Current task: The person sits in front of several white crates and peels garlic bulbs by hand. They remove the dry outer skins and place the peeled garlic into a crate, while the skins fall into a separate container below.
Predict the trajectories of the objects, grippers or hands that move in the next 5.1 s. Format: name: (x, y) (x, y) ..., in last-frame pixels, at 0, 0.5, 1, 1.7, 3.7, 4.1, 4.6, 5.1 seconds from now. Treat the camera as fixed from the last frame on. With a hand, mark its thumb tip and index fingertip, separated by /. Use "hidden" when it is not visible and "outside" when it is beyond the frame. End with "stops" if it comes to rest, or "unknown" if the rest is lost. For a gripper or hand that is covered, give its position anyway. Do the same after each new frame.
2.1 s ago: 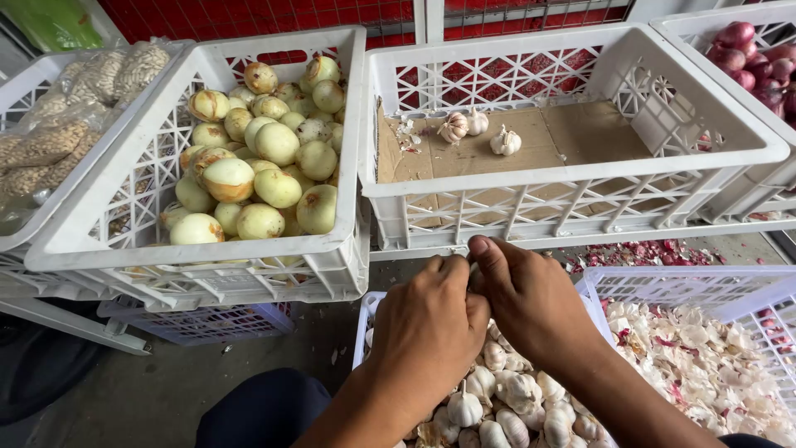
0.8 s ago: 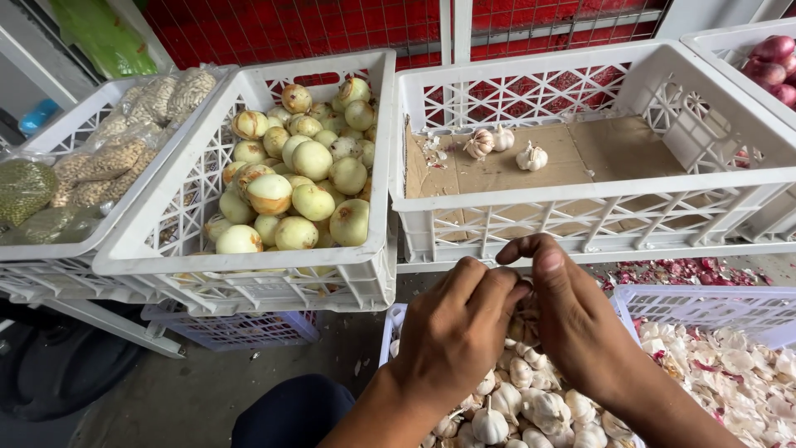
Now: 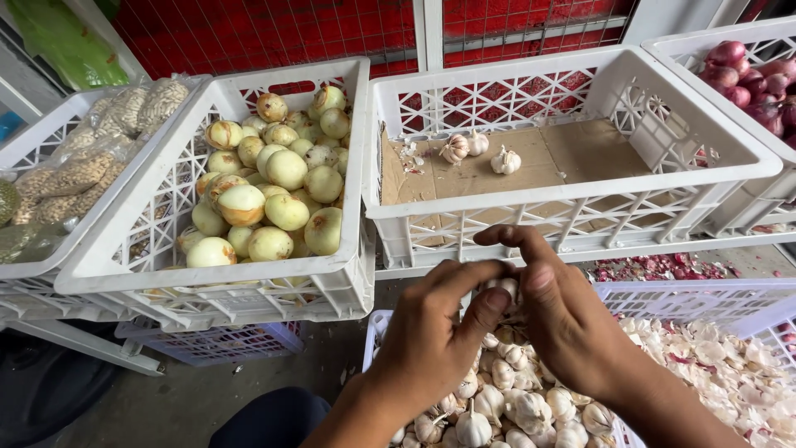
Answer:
garlic bulb with ragged skin: (504, 294) (484, 307) (492, 290) (514, 304) (492, 207) stops
left hand: (505, 290)/(506, 272) (463, 266)/(467, 301) (470, 266)/(477, 305) (453, 265)/(464, 318) (581, 374)/(571, 412) (525, 287)/(555, 309) (569, 359)/(551, 348) (459, 388)/(461, 372)
right hand: (540, 262)/(486, 240) (487, 260)/(483, 278) (495, 274)/(492, 254) (475, 324)/(473, 303) (540, 172)/(526, 169) (609, 250)/(598, 236) (605, 286)/(601, 290) (508, 384)/(522, 367)

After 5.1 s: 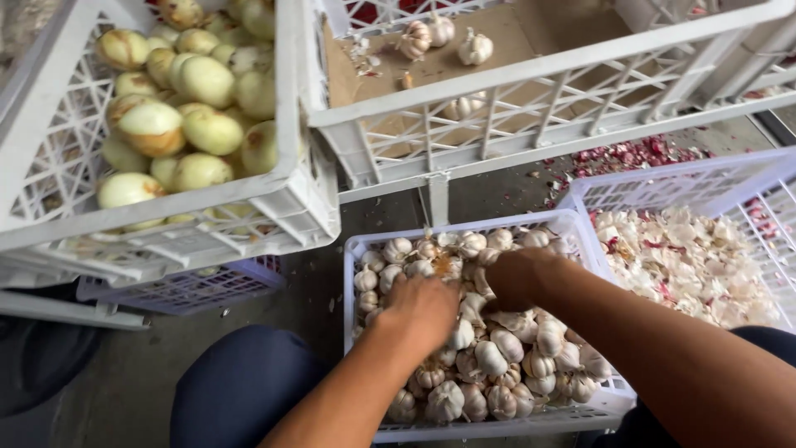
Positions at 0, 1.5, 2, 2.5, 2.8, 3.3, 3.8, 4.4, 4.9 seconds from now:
garlic bulb with exposed cloves: hidden (442, 199) (423, 163) (436, 148) (365, 106) (347, 70) (370, 67) (454, 71) (448, 78)
left hand: (440, 312)/(442, 296) (461, 220)/(445, 148) (450, 181)/(412, 114) (436, 182)/(417, 115) (396, 111)/(360, 68) (375, 82)/(337, 31) (364, 54)/(375, 32) (395, 41)/(462, 51) (415, 53)/(428, 36)
right hand: (491, 301)/(505, 283) (459, 182)/(455, 197) (456, 148)/(453, 160) (459, 147)/(465, 144) (456, 83)/(470, 90) (588, 64)/(608, 77) (600, 95)/(615, 103) (453, 93)/(450, 58) (488, 69)/(451, 100)

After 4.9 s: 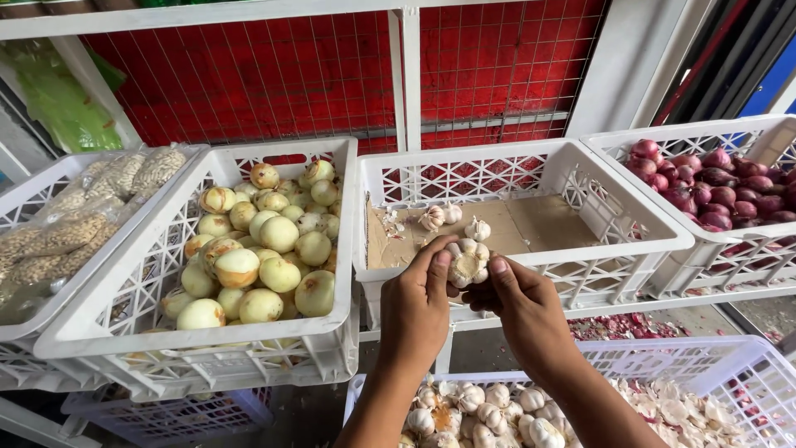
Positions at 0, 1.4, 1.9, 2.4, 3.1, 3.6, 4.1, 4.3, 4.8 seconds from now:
garlic bulb with exposed cloves: (466, 261) (442, 243) stops
smooth white garlic bulb: hidden hidden hidden hidden (468, 370) (470, 372) (458, 365) (461, 355) (472, 262)
left hand: (451, 251)/(456, 237) (453, 329)/(452, 321) (438, 429)/(438, 432) (435, 442)/(434, 431) (487, 400)/(471, 341) (508, 394)/(475, 347) (444, 329)/(464, 338) (440, 325)/(459, 334) (467, 343)/(468, 344)
right hand: (495, 261)/(467, 275) (475, 319)/(475, 312) (475, 436)/(469, 435) (458, 435)/(458, 436) (506, 346)/(488, 346) (487, 346)/(477, 356) (485, 320)/(474, 356) (487, 304)/(468, 335) (511, 265)/(495, 271)

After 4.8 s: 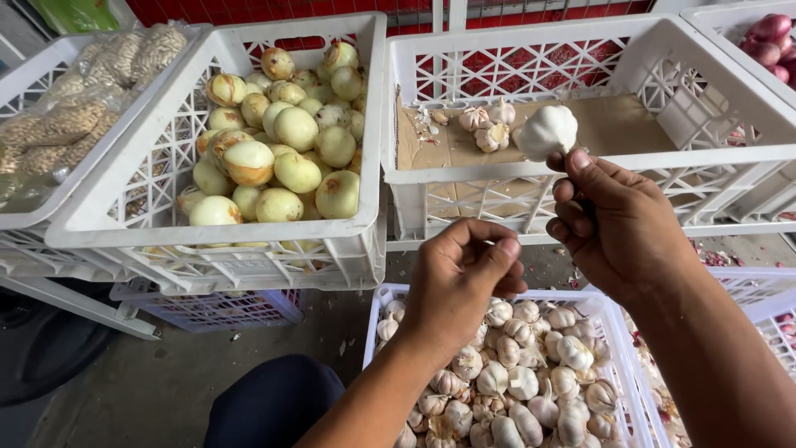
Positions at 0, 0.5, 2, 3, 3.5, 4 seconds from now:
smooth white garlic bulb: (546, 132) (556, 124) (501, 157) stops
large white garlic bulb: hidden hidden hidden (567, 300) (547, 298) (501, 289)
left hand: (515, 244)/(515, 246) (525, 265)/(524, 268) (457, 333)/(438, 304) (575, 298)/(546, 288) (512, 245)/(526, 274) (475, 238)/(494, 259)
right hand: (581, 154)/(558, 162) (571, 145)/(552, 166) (413, 401)/(418, 391) (628, 277)/(582, 331) (593, 265)/(530, 279) (532, 318)/(531, 286)

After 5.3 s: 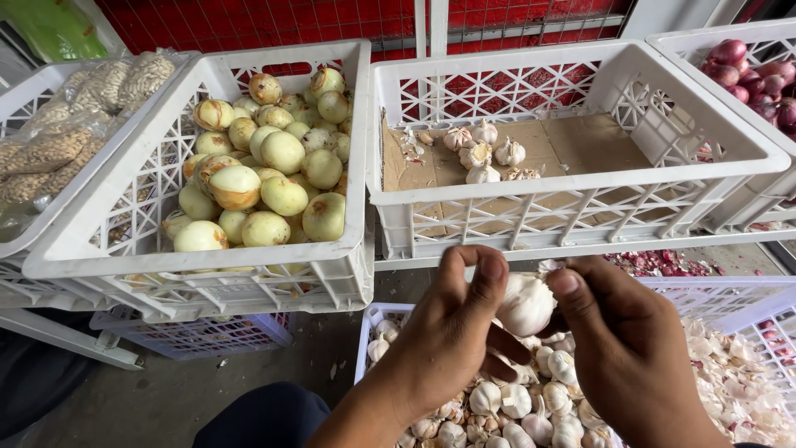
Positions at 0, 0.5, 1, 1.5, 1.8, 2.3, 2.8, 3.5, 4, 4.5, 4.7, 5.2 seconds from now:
large white garlic bulb: (524, 304) (510, 310) (496, 320) (484, 316) (483, 312) (487, 315) (490, 300) (488, 294) (491, 285) (482, 293) (498, 290) (477, 283)
left hand: (489, 259)/(502, 270) (507, 279)/(503, 279) (526, 347)/(497, 295) (511, 349)/(477, 288) (496, 302)/(474, 281) (497, 297)/(478, 282) (508, 296)/(499, 277) (474, 272)/(473, 237) (499, 299)/(514, 262) (470, 260)/(500, 267) (494, 256)/(497, 254) (468, 242)/(498, 271)
right hand: (554, 283)/(540, 292) (555, 288)/(530, 293) (544, 326)/(517, 308) (546, 300)/(526, 298) (553, 283)/(532, 290) (518, 310)/(507, 307) (511, 314)/(505, 332) (520, 299)/(501, 322) (508, 304)/(495, 320) (510, 297)/(503, 316) (505, 290)/(501, 306) (538, 278)/(514, 304)

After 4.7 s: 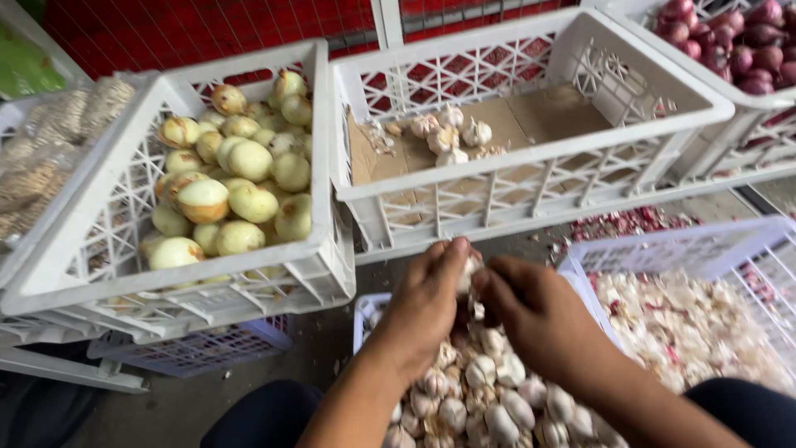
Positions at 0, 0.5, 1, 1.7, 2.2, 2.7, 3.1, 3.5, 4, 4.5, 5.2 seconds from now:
large white garlic bulb: (468, 274) (446, 270) (440, 272) (467, 286) (468, 279) (458, 269) (470, 262) (461, 266) (474, 274) (477, 276) (483, 272)
left hand: (457, 241)/(466, 240) (433, 231)/(467, 256) (429, 232)/(462, 255) (468, 257)/(483, 267) (426, 240)/(462, 275) (429, 232)/(447, 286) (412, 229)/(471, 285) (440, 238)/(454, 284) (453, 234)/(453, 269) (445, 237)/(460, 280) (498, 268)/(489, 284)
right hand: (472, 273)/(473, 289) (502, 257)/(485, 285) (718, 233)/(752, 243) (478, 277)/(465, 272) (483, 251)/(466, 258) (462, 264)/(468, 250) (486, 246)/(473, 240) (468, 262)/(461, 253) (490, 245)/(457, 276) (490, 241)/(468, 255) (509, 247)/(498, 297)

